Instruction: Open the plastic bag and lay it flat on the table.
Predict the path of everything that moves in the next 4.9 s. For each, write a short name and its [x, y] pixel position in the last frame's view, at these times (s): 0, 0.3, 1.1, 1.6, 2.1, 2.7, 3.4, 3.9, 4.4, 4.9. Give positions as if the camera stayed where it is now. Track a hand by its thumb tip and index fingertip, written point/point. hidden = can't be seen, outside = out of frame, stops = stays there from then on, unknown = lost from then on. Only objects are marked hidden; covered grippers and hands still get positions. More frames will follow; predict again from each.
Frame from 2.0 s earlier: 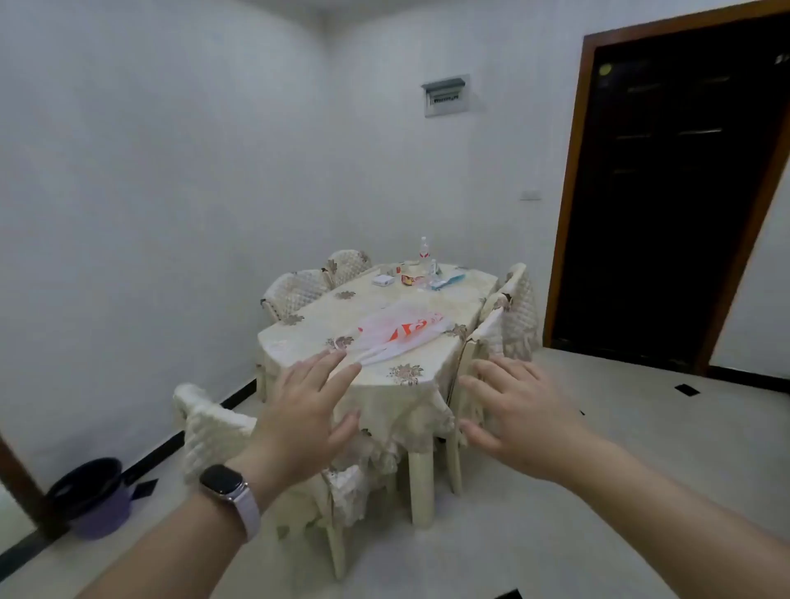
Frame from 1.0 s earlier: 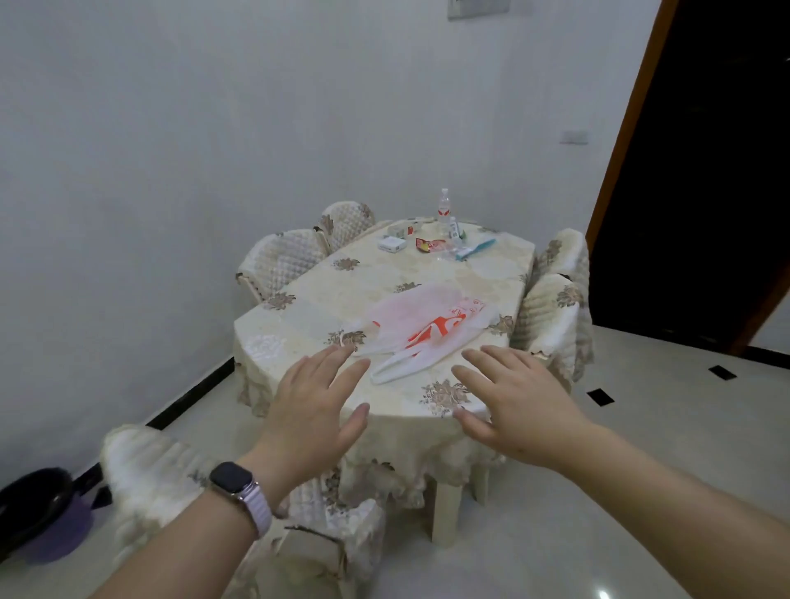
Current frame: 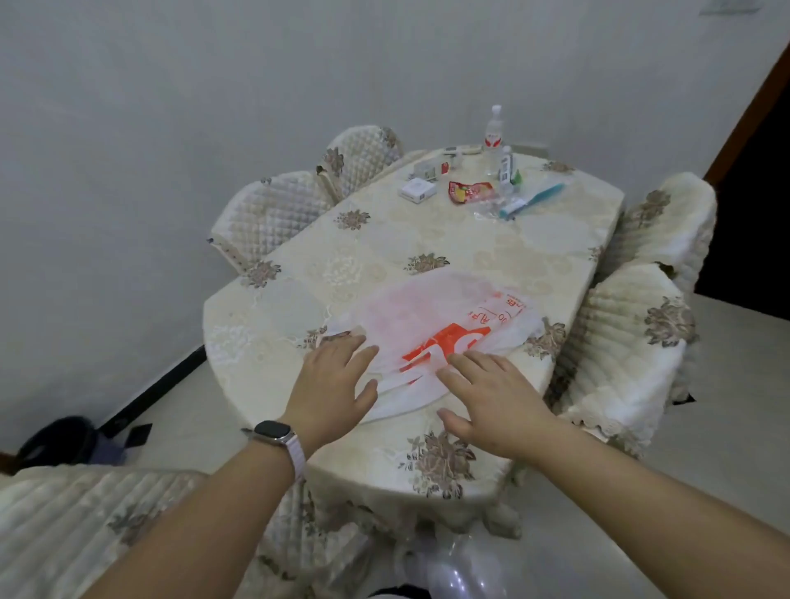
white plastic bag with red print: [432, 333] [432, 333] [426, 330] [434, 323] [403, 338] [391, 349] [403, 356] [405, 338] [401, 357] [406, 357]
left hand: [371, 383]/[371, 355] [369, 361]/[369, 347] [388, 341]/[385, 343] [389, 274]/[387, 285] [351, 272]/[318, 281] [355, 295]/[345, 284] [341, 281]/[336, 280] [319, 284]/[319, 296] [347, 295]/[340, 311] [343, 333]/[331, 300]
right hand: [446, 416]/[449, 380] [426, 386]/[434, 365] [430, 361]/[439, 357] [428, 323]/[430, 310] [483, 301]/[484, 297] [460, 285]/[460, 288] [479, 295]/[471, 296] [457, 300]/[474, 309] [463, 308]/[467, 319] [459, 324]/[475, 299]

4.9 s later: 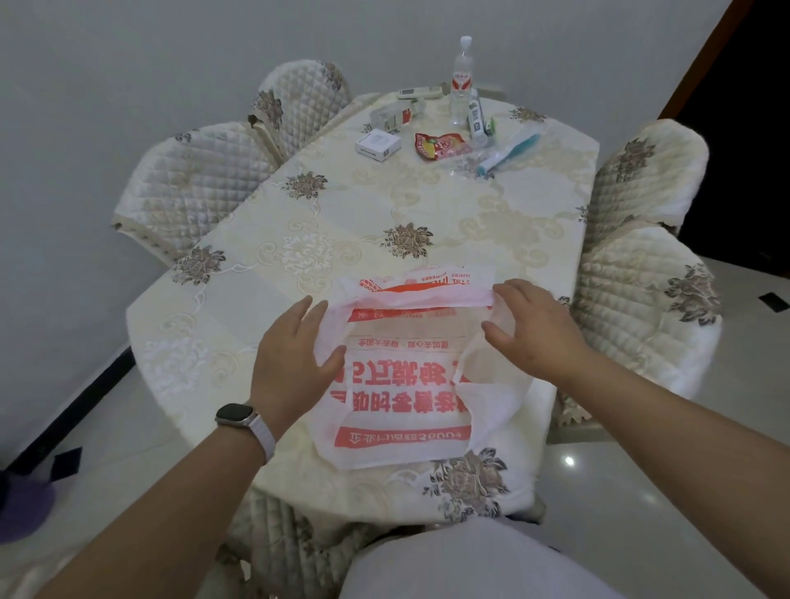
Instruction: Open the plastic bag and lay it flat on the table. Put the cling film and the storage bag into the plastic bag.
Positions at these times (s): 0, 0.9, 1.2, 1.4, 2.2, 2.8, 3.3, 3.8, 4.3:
left hand: [340, 349]/[317, 307] [766, 462]/[749, 403] outside outside outside outside outside [752, 54]/[748, 40] [697, 25]/[686, 17]
right hand: [486, 324]/[499, 288] outside outside outside outside outside outside outside/[784, 35] [726, 18]/[712, 18]

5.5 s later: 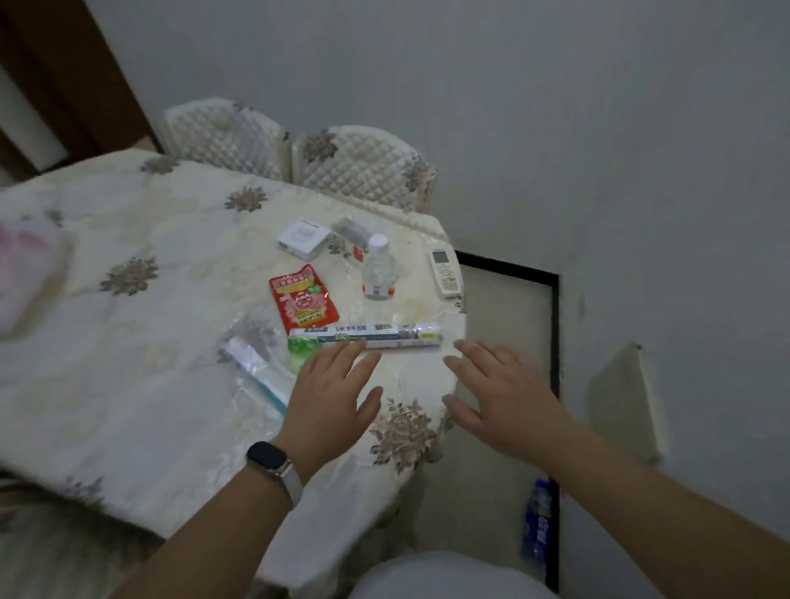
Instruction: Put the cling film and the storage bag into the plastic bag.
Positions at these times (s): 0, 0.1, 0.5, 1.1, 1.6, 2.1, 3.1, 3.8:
cling film roll: [367, 336] [367, 336] [367, 336] [367, 336] [356, 350] [343, 329] [268, 407] outside
clear storage bag pack with blue strip: [262, 374] [262, 374] [262, 374] [262, 374] [268, 384] [257, 390] [186, 558] hidden
left hand: [375, 389]/[370, 359] [352, 389]/[345, 362] [325, 368]/[305, 355] [305, 390]/[270, 385] [296, 398]/[274, 401] [277, 415]/[265, 415] [241, 560]/[197, 578] unknown
right hand: [450, 397]/[454, 365] [429, 383]/[431, 353] [406, 338]/[398, 322] [401, 346]/[391, 331] [373, 361]/[373, 342] [359, 346]/[360, 329] [301, 423]/[298, 401] outside

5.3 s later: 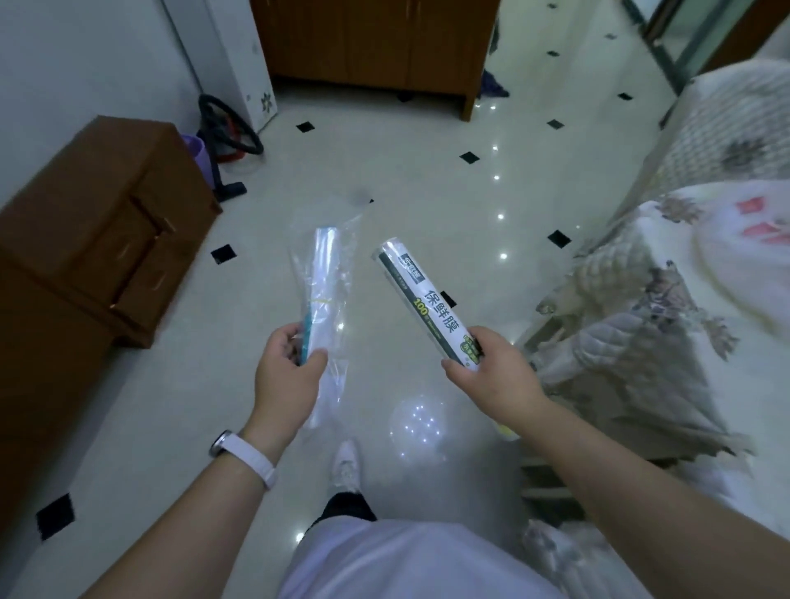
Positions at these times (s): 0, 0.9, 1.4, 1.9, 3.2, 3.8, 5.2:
cling film roll: [442, 326] [489, 188] [581, 122] [643, 106] [746, 216] [783, 198] [789, 240]
clear storage bag pack with blue strip: [321, 315] [427, 150] [522, 91] [597, 79] [765, 192] outside outside
left hand: [323, 349]/[310, 327] [417, 165]/[415, 150] [507, 104]/[511, 88] [575, 81]/[586, 70] [760, 174]/[768, 183] outside outside
right hand: [445, 361]/[457, 349] [480, 202]/[490, 202] [567, 132]/[576, 134] [616, 103]/[631, 109] [737, 195]/[743, 210] outside outside

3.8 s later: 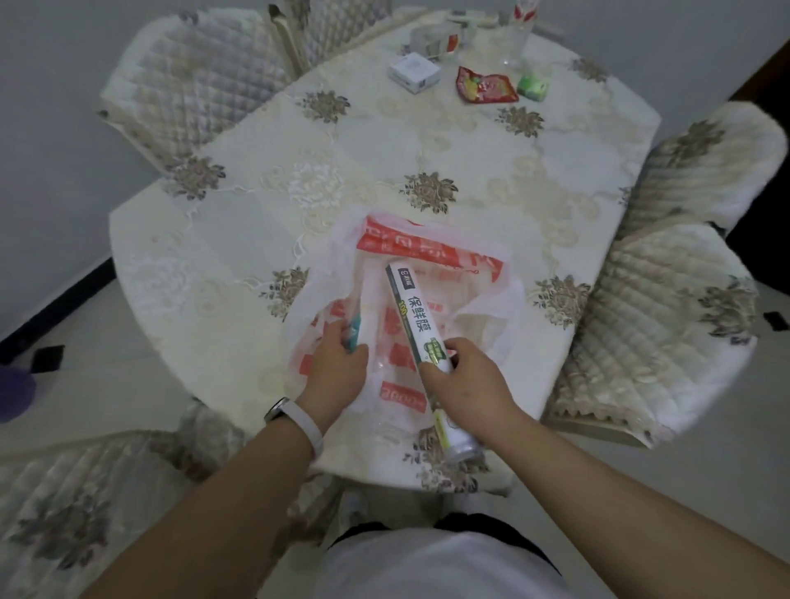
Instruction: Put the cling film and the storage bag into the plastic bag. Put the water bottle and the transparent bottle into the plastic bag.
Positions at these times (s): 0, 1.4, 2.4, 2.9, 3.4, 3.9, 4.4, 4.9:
cling film roll: [432, 358] [396, 327] [381, 316] [381, 316] hidden hidden hidden hidden
clear storage bag pack with blue strip: [364, 327] [330, 324] [325, 329] [325, 329] hidden hidden hidden hidden
left hand: [362, 343]/[352, 322] [340, 335]/[332, 332] [459, 414]/[460, 369] outside outside outside outside outside
right hand: [423, 361]/[435, 350] [380, 331]/[398, 325] [509, 419]/[524, 383] outside outside outside outside outside

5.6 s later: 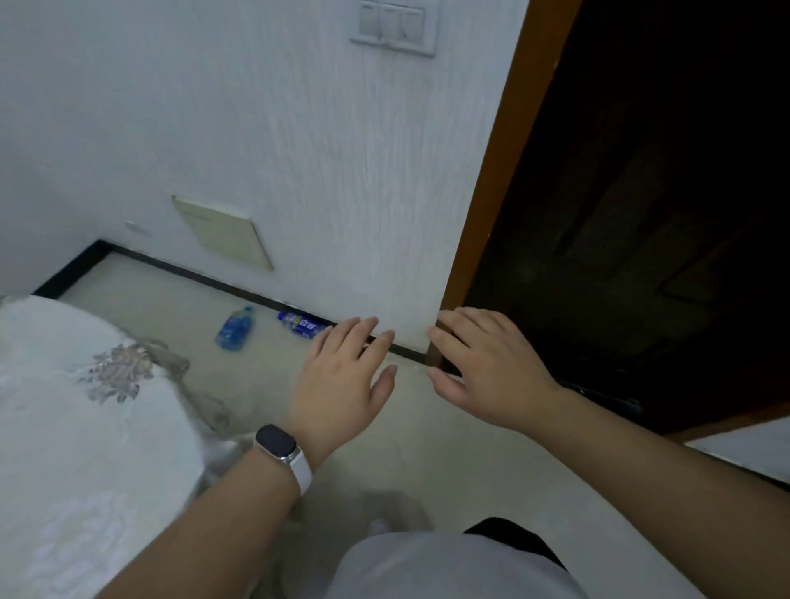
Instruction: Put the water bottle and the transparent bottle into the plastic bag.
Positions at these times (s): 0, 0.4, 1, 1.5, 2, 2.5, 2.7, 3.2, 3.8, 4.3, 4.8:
water bottle with white cap and red label: outside outside outside outside outside outside outside outside outside [56, 416] [372, 459]
transparent bottle with green and red label: outside outside outside outside outside outside outside outside outside outside [208, 468]
left hand: [387, 367]/[383, 335] [332, 278]/[322, 259] [221, 253]/[196, 246] [58, 295]/[31, 301] outside outside outside outside outside [46, 375]/[33, 426] [340, 430]/[364, 468]
right hand: [433, 368]/[435, 336] [368, 258]/[365, 238] [262, 215]/[249, 211] [99, 229]/[89, 227] outside outside outside outside outside outside [250, 432]/[181, 513]

